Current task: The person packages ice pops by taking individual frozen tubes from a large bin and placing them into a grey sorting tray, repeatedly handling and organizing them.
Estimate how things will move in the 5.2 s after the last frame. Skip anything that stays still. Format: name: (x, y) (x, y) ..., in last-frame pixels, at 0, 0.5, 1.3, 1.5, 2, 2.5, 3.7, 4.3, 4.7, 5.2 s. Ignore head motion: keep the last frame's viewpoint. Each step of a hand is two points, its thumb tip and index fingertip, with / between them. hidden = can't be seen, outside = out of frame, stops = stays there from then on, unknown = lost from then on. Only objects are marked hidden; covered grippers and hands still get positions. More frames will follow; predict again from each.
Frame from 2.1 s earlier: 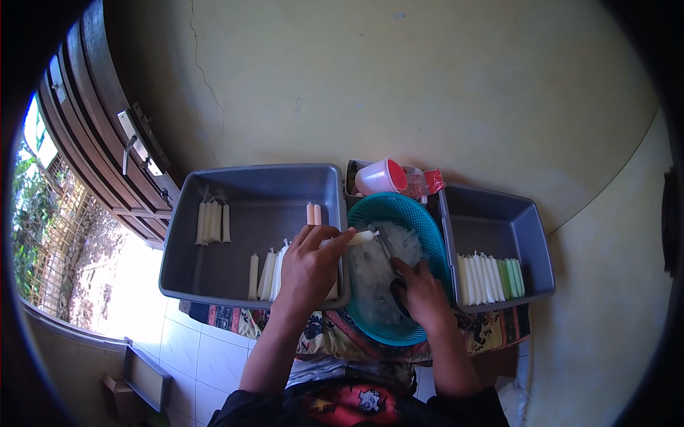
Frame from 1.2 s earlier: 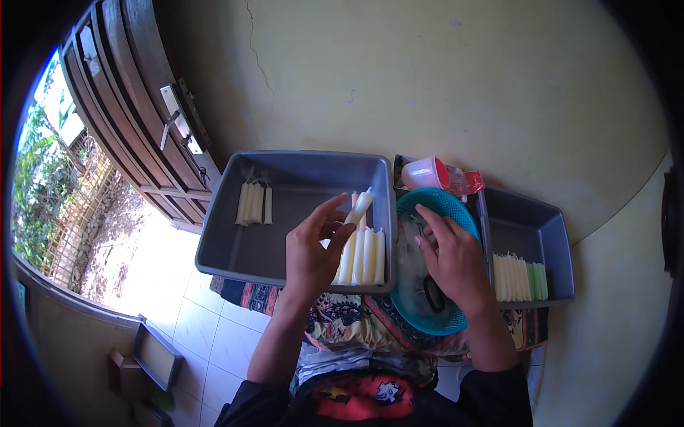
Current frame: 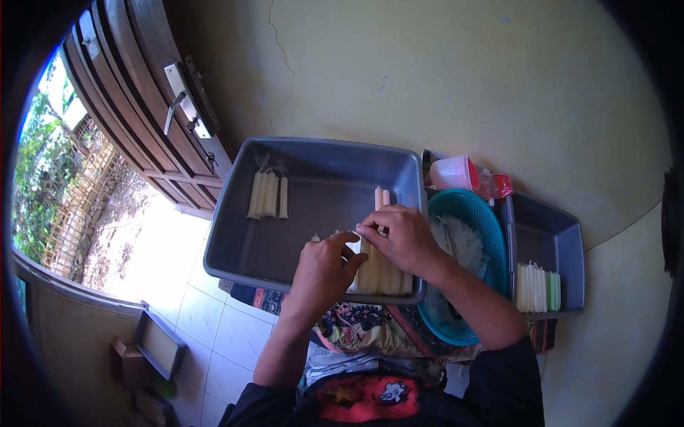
black-handled scissors: (451, 256) (451, 256) (451, 256) (451, 256) (451, 256) (451, 256) (451, 280) (453, 273) (473, 280) (470, 276)
white ice pop tube: (283, 197) (283, 197) (286, 192) (293, 191) (299, 197) (298, 190) (453, 236) (450, 232) (422, 221) (430, 233)
left hand: (361, 257)/(354, 239) (362, 260)/(355, 252) (282, 197)/(285, 193) (285, 206)/(285, 206) (301, 211)/(293, 205) (299, 202)/(294, 190) (440, 257)/(458, 221) (433, 254)/(454, 223) (403, 238)/(428, 213) (404, 245)/(436, 228)
right hand: (359, 233)/(364, 225) (361, 235)/(367, 232) (295, 182)/(288, 168) (305, 187)/(294, 181) (300, 187)/(299, 183) (301, 176)/(295, 165) (457, 287)/(462, 266) (454, 293)/(462, 263) (455, 315)/(475, 265) (448, 304)/(470, 255)

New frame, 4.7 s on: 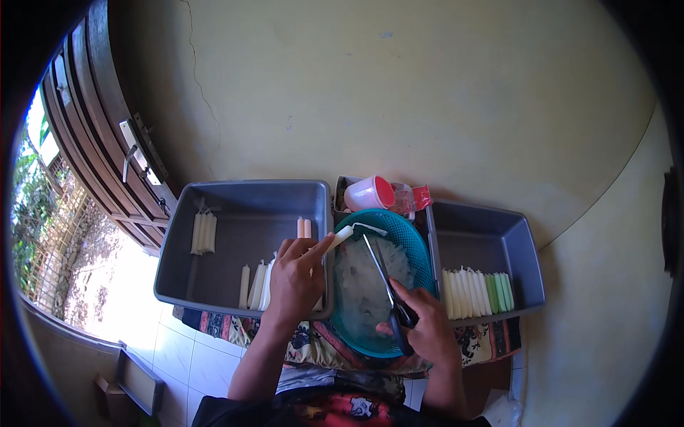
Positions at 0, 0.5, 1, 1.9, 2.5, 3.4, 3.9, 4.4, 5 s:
black-handled scissors: (391, 292) (385, 288) (388, 292) (383, 297) (375, 305) stops
white ice pop tube: (333, 242) (343, 253) (344, 255) (346, 256) (274, 238) (267, 284) (268, 288) (266, 287) hidden
left hand: (315, 260)/(334, 235) (317, 267)/(344, 248) (317, 270)/(345, 250) (318, 272)/(343, 249) (269, 261)/(265, 229) (265, 286)/(265, 265) (262, 284)/(262, 278) (261, 289)/(262, 285) (214, 246)/(215, 242)
right hand: (380, 328)/(392, 278) (369, 318)/(383, 269) (373, 318)/(385, 273) (378, 311)/(386, 283) (292, 233)/(287, 202) (263, 257)/(268, 250) (269, 262)/(273, 260) (260, 261)/(270, 262) (234, 230)/(237, 217)

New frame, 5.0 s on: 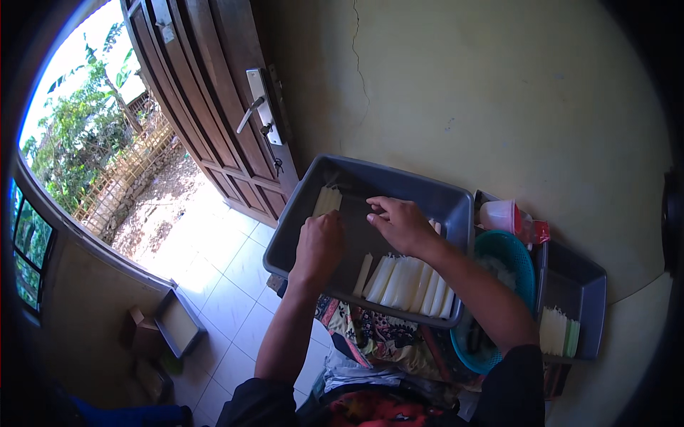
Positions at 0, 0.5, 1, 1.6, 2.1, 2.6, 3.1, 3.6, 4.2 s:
black-handled scissors: (477, 326) (477, 326) (477, 326) (477, 326) (477, 326) (477, 326) (482, 314) (480, 312) (496, 318)
white ice pop tube: (336, 205) (338, 209) (343, 213) (360, 209) (447, 221) (493, 265) (485, 267) (483, 267) (478, 257)
left hand: (340, 226)/(340, 221) (327, 225)/(326, 224) (327, 232)/(330, 231) (349, 221)/(353, 208) (443, 236)/(440, 210) (481, 273)/(494, 256) (473, 275)/(487, 261) (471, 275)/(484, 262) (466, 266)/(477, 251)
right hand: (368, 215)/(370, 201) (335, 202)/(344, 193) (344, 209)/(348, 190) (360, 211)/(359, 181) (451, 232)/(460, 191) (492, 304)/(514, 264) (475, 324)/(490, 300) (473, 326)/(489, 298) (469, 353)/(500, 300)

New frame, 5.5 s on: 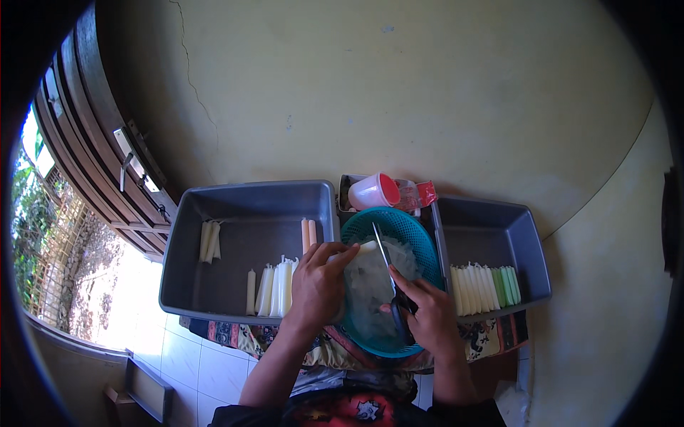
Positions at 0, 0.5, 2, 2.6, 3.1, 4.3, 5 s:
black-handled scissors: (395, 289) (398, 291) (384, 308) stops
white ice pop tube: (354, 252) (354, 252) (267, 252) (274, 282) (277, 288) hidden hidden
white ice pop tube: (213, 242) (213, 242) (213, 242) (213, 242) (213, 242) (223, 234) (232, 222)
left hand: (341, 265)/(356, 247) (340, 265)/(354, 248) (268, 269)/(262, 242) (273, 285)/(270, 268) (274, 289)/(270, 279) (221, 247)/(220, 243) (232, 239)/(230, 219)
right hand: (385, 310)/(391, 266) (387, 307)/(394, 269) (272, 241)/(275, 225) (274, 263)/(281, 255) (279, 267)/(282, 265) (242, 225)/(229, 216) (249, 213)/(236, 200)

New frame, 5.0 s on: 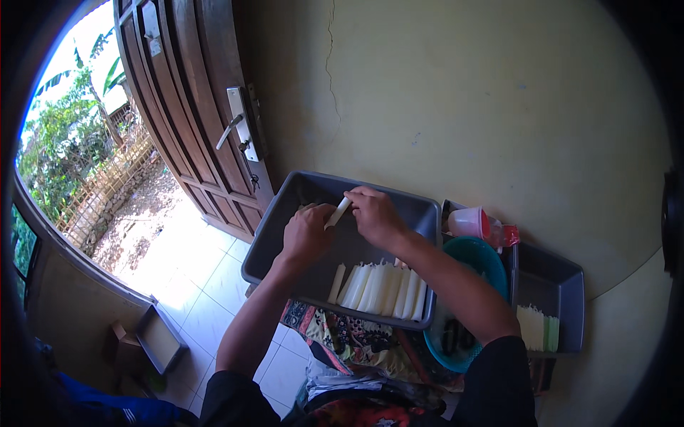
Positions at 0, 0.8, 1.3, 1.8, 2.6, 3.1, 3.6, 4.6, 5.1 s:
black-handled scissors: (455, 328) (455, 328) (453, 316) (454, 317) (475, 312) (473, 311) (470, 312) (454, 324) (454, 324)
white ice pop tube: (338, 213) (465, 273) (450, 270) (448, 271) (446, 268) (445, 271) (445, 271) (437, 260) (379, 238)
left hand: (330, 229)/(333, 209) (448, 286)/(461, 263) (435, 280)/(450, 262) (433, 280)/(447, 264) (431, 278)/(447, 262) (429, 281)/(446, 265) (429, 280)/(446, 265) (426, 274)/(433, 254) (374, 257)/(374, 233)
right hand: (355, 209)/(345, 194) (486, 296)/(488, 269) (450, 330)/(461, 308) (451, 328)/(463, 302) (460, 334)/(477, 295) (457, 328)/(476, 292) (456, 328)/(474, 295) (460, 317)/(470, 290) (388, 233)/(390, 212)

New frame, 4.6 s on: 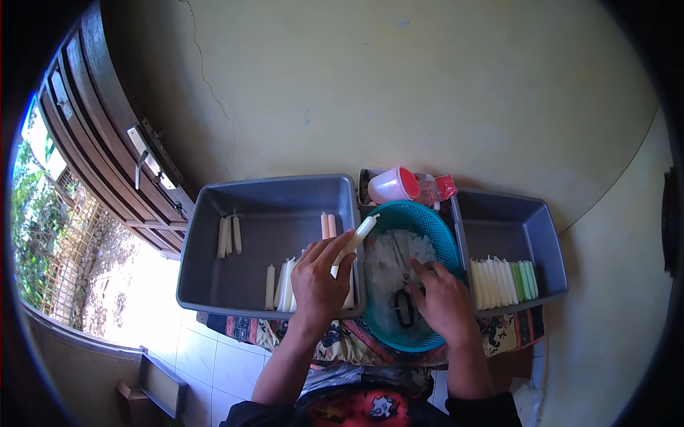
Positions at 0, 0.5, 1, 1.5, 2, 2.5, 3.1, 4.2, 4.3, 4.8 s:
white ice pop tube: (356, 238) (286, 232) (288, 263) (291, 283) (291, 282) (289, 284) (289, 284) hidden hidden hidden
left hand: (349, 256)/(348, 232) (290, 252)/(281, 228) (292, 277)/(283, 253) (297, 289)/(291, 273) (297, 288)/(289, 276) (294, 285)/(288, 279) (285, 281)/(288, 280) (243, 241)/(244, 239) (245, 241)/(245, 238) (250, 242)/(244, 236)
right hand: (408, 289)/(410, 258) (291, 224)/(289, 202) (286, 249)/(289, 237) (293, 262)/(297, 254) (294, 263)/(294, 256) (292, 262)/(292, 254) (291, 258)/(293, 250) (248, 214)/(245, 206) (256, 218)/(255, 213) (255, 217)/(252, 205)

